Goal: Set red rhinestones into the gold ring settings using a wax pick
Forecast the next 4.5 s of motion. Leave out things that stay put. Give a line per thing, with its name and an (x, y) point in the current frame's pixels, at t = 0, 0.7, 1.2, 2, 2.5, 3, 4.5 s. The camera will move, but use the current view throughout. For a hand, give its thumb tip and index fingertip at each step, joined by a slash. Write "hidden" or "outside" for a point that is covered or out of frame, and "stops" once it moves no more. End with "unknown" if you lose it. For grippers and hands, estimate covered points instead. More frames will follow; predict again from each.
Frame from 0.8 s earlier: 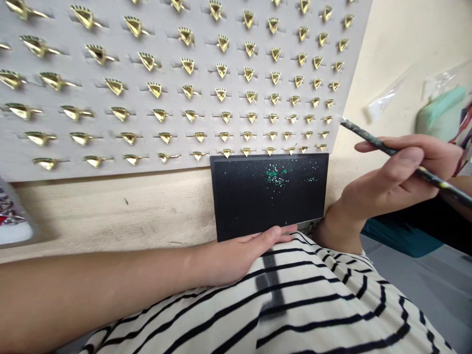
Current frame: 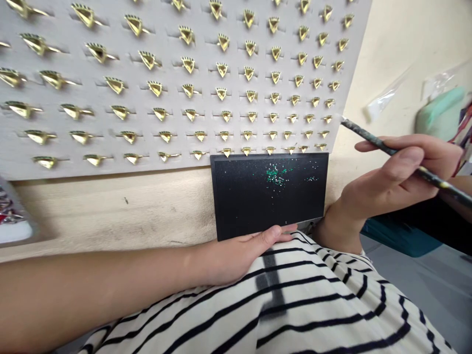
dark patterned wax pick pencil: (407, 161) (408, 162) (364, 195) (365, 192) (393, 172) (417, 158) hidden
right hand: (427, 146)/(382, 145) (431, 147)/(388, 144) (386, 196)/(355, 186) (384, 187)/(365, 181) (432, 166)/(385, 164) (421, 140)/(394, 131) unknown

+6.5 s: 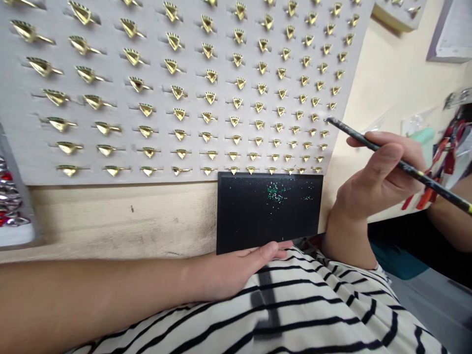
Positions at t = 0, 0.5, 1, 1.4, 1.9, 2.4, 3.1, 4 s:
dark patterned wax pick pencil: (398, 164) (397, 163) (398, 169) (398, 172) (353, 217) (347, 214) (374, 191) (386, 165)
left hand: (281, 241)/(291, 247) (280, 238)/(291, 247) (279, 238)/(292, 247) (280, 238)/(292, 248) (281, 240)/(296, 257) (280, 239)/(297, 256) (279, 237)/(293, 246) (281, 239)/(292, 248)
right hand: (399, 145)/(372, 139) (391, 145)/(367, 136) (392, 149)/(368, 139) (409, 162)/(376, 148) (374, 223)/(334, 204) (357, 217)/(323, 203) (414, 199)/(364, 176) (390, 150)/(362, 140)

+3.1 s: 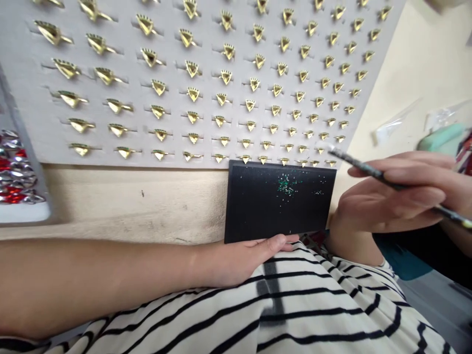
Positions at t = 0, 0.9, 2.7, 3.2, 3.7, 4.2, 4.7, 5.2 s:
dark patterned wax pick pencil: (400, 187) (415, 159) (416, 157) (417, 157) (417, 157) (367, 207) (363, 210) (403, 151)
right hand: (450, 196)/(390, 170) (423, 143)/(390, 131) (429, 144)/(391, 133) unknown

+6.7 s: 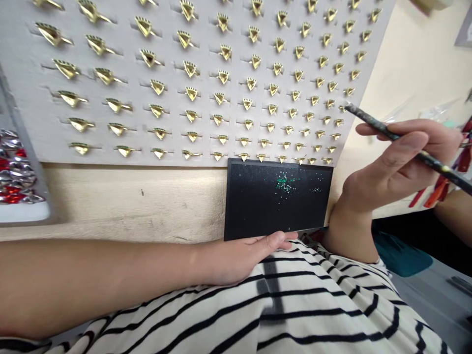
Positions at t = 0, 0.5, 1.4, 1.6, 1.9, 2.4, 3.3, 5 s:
dark patterned wax pick pencil: (409, 147) (409, 147) (413, 155) (411, 156) (410, 156) (412, 155) (419, 151) (425, 156)
left hand: (288, 232)/(299, 249) (287, 231)/(297, 242) (286, 231)/(296, 238) stops
right hand: (428, 133)/(390, 129) (424, 133)/(389, 128) (422, 138)/(386, 129) (419, 139)/(382, 130) (417, 139)/(382, 130) (422, 138)/(386, 129) (440, 136)/(397, 130) (448, 161)/(416, 123)

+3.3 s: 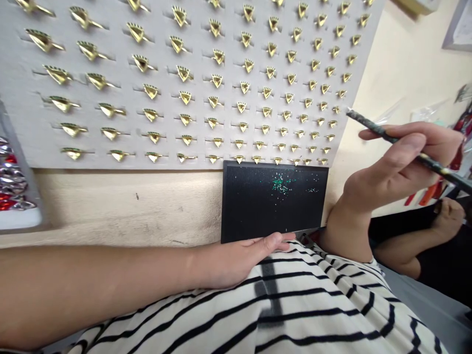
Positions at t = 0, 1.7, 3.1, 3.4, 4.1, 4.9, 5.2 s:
dark patterned wax pick pencil: (409, 151) (415, 156) (359, 210) (374, 192) (411, 149) stops
left hand: (285, 231)/(294, 237) (284, 231)/(293, 239) (284, 230)/(300, 249) (284, 231)/(297, 249) (286, 232)/(297, 244) stops
right hand: (429, 136)/(388, 131) (436, 161)/(406, 124) (383, 221)/(344, 198) unknown

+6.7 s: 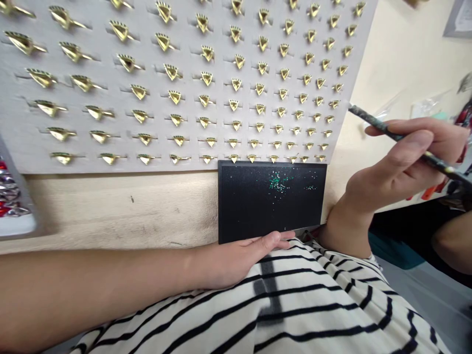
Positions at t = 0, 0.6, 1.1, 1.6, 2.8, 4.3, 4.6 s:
dark patterned wax pick pencil: (411, 148) (409, 145) (411, 145) (411, 145) (415, 151) hidden (362, 198)
left hand: (282, 232)/(296, 238) (285, 231)/(297, 244) stops

